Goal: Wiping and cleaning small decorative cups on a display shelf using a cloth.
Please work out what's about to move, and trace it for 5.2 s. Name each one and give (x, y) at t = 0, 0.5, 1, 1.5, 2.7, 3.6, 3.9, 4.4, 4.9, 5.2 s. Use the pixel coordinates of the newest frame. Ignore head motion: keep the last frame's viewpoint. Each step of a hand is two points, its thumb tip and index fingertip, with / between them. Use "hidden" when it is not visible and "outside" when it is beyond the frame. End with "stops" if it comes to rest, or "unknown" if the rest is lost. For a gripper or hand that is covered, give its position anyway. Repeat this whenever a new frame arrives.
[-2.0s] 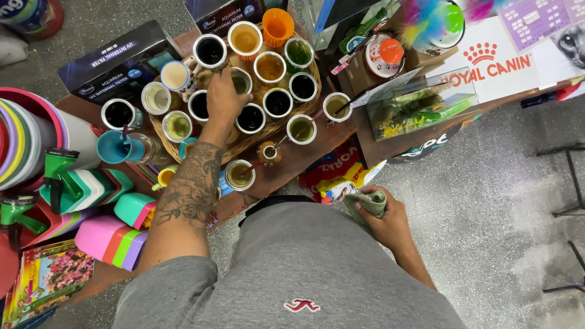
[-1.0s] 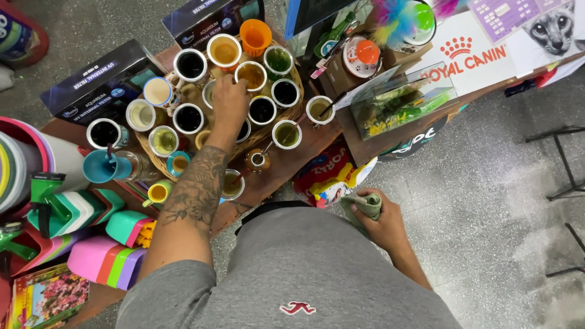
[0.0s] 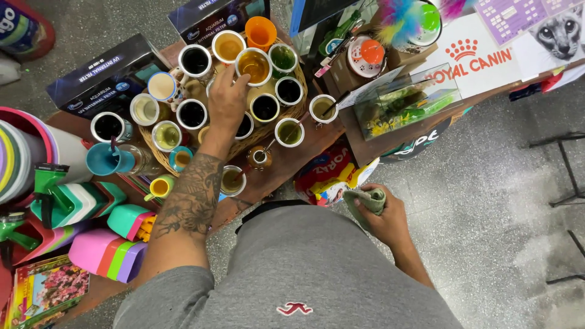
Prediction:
amber glass cup with metal rim: (253, 68) (304, 103) (421, 202) (414, 235) (310, 298) outside outside outside outside outside
green cloth: (365, 203) (382, 193) (415, 208) (417, 216) outside outside outside outside outside outside
left hand: (253, 79)/(247, 78) (295, 107)/(295, 110) (399, 204)/(407, 211) (417, 228)/(427, 210) (316, 305)/(311, 277) outside/(331, 323) outside outside outside outside
right hand: (354, 202)/(362, 188) (421, 181)/(394, 168) (443, 190)/(405, 166) (392, 223)/(399, 191) outside outside outside outside outside outside

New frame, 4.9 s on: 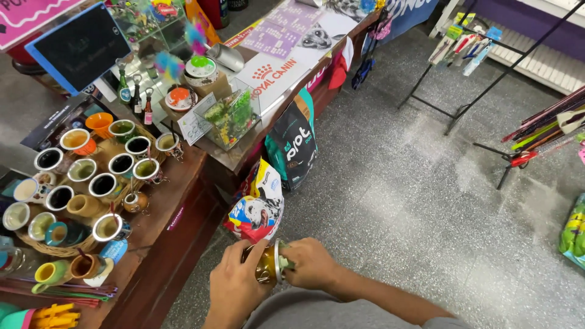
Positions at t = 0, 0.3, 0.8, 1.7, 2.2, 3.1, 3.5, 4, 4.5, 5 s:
amber glass cup with metal rim: (266, 262) (259, 264) (258, 266) (257, 263) (260, 265) (264, 271) (261, 268) (248, 265) (250, 266) (230, 274)
green cloth: (285, 260) (286, 262) (284, 257) (287, 275) (292, 266) (285, 272) (287, 271) (277, 279) (271, 276) (264, 280)
left hand: (272, 274)/(265, 241) (276, 279)/(260, 244) (277, 279)/(263, 243) (273, 277)/(256, 242) (277, 282)/(256, 243) (270, 283)/(261, 248) (266, 285)/(258, 247) (251, 260)/(251, 243) (247, 263)/(250, 245) (221, 266)/(231, 253)
right hand: (286, 267)/(288, 264) (280, 285)/(273, 266) (281, 255)/(286, 235) (291, 285)/(269, 269) (290, 282)/(281, 245) (276, 304)/(269, 263) (288, 282)/(288, 268) (284, 305)/(263, 277) (242, 309)/(260, 287) (256, 286)/(262, 301)

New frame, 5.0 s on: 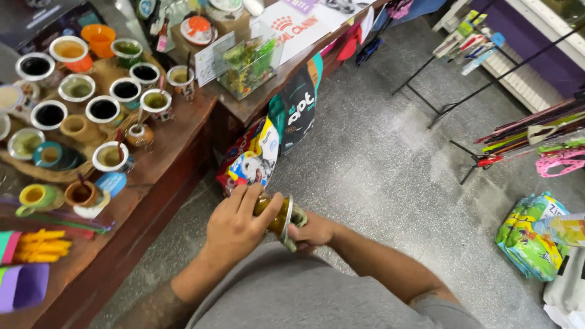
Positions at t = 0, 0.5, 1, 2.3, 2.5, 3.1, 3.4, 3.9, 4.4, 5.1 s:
amber glass cup with metal rim: (276, 215) (256, 212) (243, 213) (301, 197) (299, 207) (290, 219) (298, 204) (296, 200) (289, 211) (298, 206)
green cloth: (294, 227) (281, 221) (274, 217) (309, 225) (316, 229) (312, 235) (313, 220) (303, 222) (307, 228) (318, 227)
left hand: (268, 206)/(278, 195) (252, 205)/(257, 194) (247, 222)/(244, 190) (292, 194)/(294, 178) (298, 228)/(293, 193) (283, 241)/(294, 208) (291, 223)/(296, 184) (290, 207)/(291, 188) (298, 237)/(295, 210) (293, 218)/(305, 187)
right hand: (290, 230)/(288, 246) (259, 245)/(258, 227) (268, 227)/(262, 216) (292, 229)/(295, 223) (303, 236)/(307, 230) (297, 242)/(305, 235) (297, 224)/(307, 224) (288, 222)/(305, 224) (292, 238)/(298, 227) (306, 241)/(296, 214)

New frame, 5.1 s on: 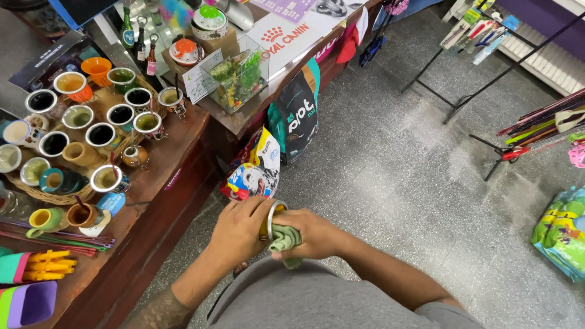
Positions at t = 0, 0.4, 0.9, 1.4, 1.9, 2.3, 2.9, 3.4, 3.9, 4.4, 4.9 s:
amber glass cup with metal rim: (270, 220) (275, 225) (276, 224) (281, 224) (278, 218) (279, 219) (263, 220) (233, 226) (193, 232) (167, 239) (184, 213)
green cloth: (286, 242) (285, 250) (293, 237) (295, 243) (292, 242) (304, 226) (294, 232) (260, 231) (251, 235) (233, 243) (203, 230)
left hand: (267, 233)/(274, 202) (269, 224)/(276, 209) (275, 231)/(281, 204) (279, 218)/(284, 206) (274, 212)/(277, 202) (274, 206)/(279, 196) (254, 211)/(261, 200) (228, 214)/(230, 207) (184, 216)/(189, 214) (159, 225)/(164, 219) (185, 234)/(189, 197)
right hand: (272, 257)/(264, 229) (287, 278)/(270, 240) (286, 260)/(280, 225) (292, 264)/(278, 230) (288, 261)/(282, 229) (334, 213)/(294, 225) (292, 273)/(281, 246) (266, 256)/(260, 255) (235, 264)/(241, 247) (207, 246)/(222, 245) (179, 243)/(204, 256)

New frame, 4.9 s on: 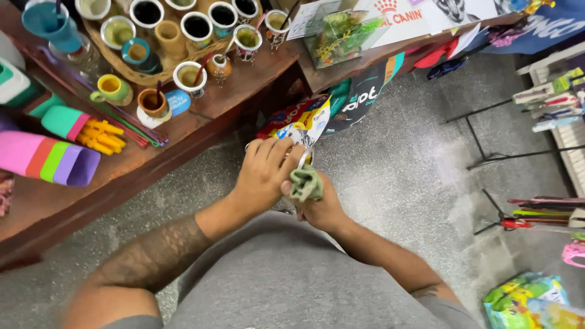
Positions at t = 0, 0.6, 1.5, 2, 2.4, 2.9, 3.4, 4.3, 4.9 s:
amber glass cup with metal rim: (298, 159) (319, 171) (344, 176) (337, 175) (341, 179) (337, 192) (336, 184) (337, 173) (334, 173)
green cloth: (305, 184) (332, 190) (357, 201) (348, 180) (347, 206) (360, 210) (357, 190) (346, 191) (353, 185)
left hand: (296, 181)/(303, 145) (306, 185)/(319, 158) (322, 189)/(348, 160) (334, 169)/(344, 158) (327, 182)/(347, 164) (336, 226)/(341, 180) (324, 209)/(338, 171) (326, 181)/(336, 163) (333, 176)/(343, 165)
right hand: (279, 185)/(295, 207) (315, 197)/(317, 198) (344, 204)/(353, 204) (340, 177)/(329, 184) (333, 214)/(336, 204) (335, 211)/(339, 208) (331, 197)/(333, 193) (326, 198)/(330, 197) (331, 189)/(333, 192)

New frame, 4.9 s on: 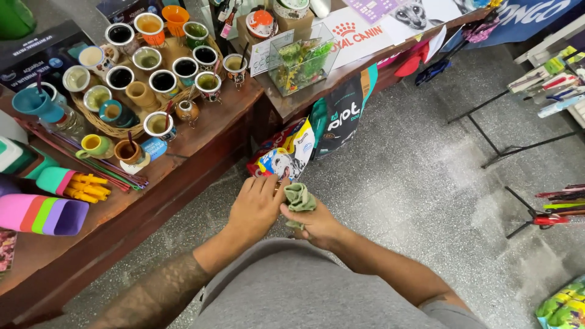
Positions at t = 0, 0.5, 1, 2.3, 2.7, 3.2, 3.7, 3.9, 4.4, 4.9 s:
amber glass cup with metal rim: (279, 190) (288, 183) (284, 199) (284, 199) (298, 236) (279, 201) (274, 207) (275, 208) (287, 212) (285, 211)
green cloth: (299, 199) (302, 197) (295, 224) (318, 194) (287, 203) (302, 210) (355, 199) (358, 210) (299, 248) (301, 245)
left hand: (279, 193)/(286, 181) (284, 190)/(288, 176) (278, 217)/(291, 180) (287, 221)/(295, 181) (290, 256)/(303, 222) (270, 197)/(280, 179) (279, 199)/(272, 179) (281, 200)/(274, 179) (288, 207)/(293, 189) (276, 213)/(290, 188)
right hand: (276, 206)/(281, 209) (281, 206)/(284, 206) (290, 214)/(281, 203) (330, 245)/(319, 155) (288, 220)/(266, 214) (286, 201)/(286, 210) (364, 226)/(340, 175) (360, 210)/(341, 188) (301, 231)/(287, 219) (295, 271)/(280, 213)

